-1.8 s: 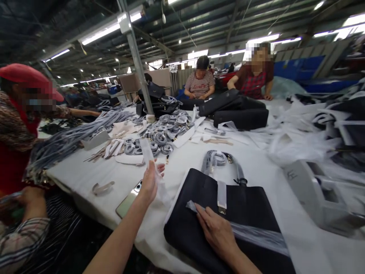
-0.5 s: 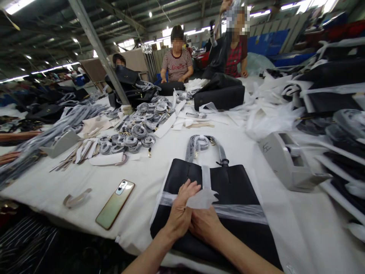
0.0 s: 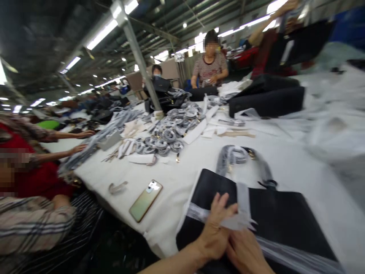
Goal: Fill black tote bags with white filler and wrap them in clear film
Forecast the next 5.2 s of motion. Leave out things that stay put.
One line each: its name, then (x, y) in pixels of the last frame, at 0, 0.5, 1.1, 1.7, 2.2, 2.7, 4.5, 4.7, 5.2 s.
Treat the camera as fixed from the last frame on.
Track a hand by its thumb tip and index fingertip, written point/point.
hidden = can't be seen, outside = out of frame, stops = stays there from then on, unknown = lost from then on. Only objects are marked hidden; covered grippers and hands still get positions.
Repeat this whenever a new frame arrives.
clear film strip: (248, 236) (240, 227) (257, 245) (247, 242) (240, 238) (240, 240) (239, 246) (240, 243) (236, 241)
small piece of clear tape: hidden hidden hidden hidden hidden hidden hidden outside (309, 272)
left hand: (231, 217)/(237, 205) (248, 233)/(250, 207) (243, 242)/(257, 224) (251, 265)/(267, 251) (253, 260)/(274, 251) (265, 269)/(286, 262) (255, 262)/(291, 272) (258, 266)/(292, 272) (261, 269)/(293, 272)

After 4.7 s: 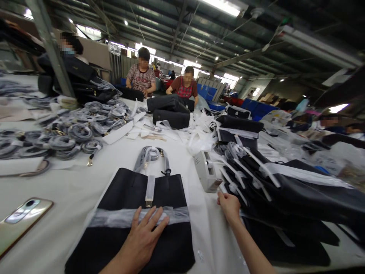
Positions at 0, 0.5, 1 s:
small piece of clear tape: (219, 191) (173, 211) (169, 210)
right hand: (217, 190)/(217, 199) (175, 210)/(178, 220) (170, 211)/(175, 215)

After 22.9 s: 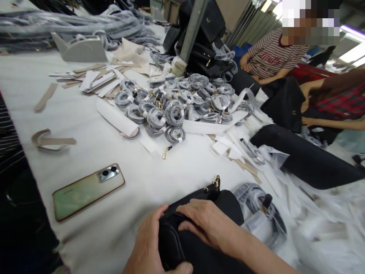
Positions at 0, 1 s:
black tote bag with gold hardware: (200, 236) (197, 255)
left hand: (175, 258)/(164, 208) (160, 245)/(167, 252)
right hand: (180, 227)/(178, 220) (184, 263)/(195, 241)

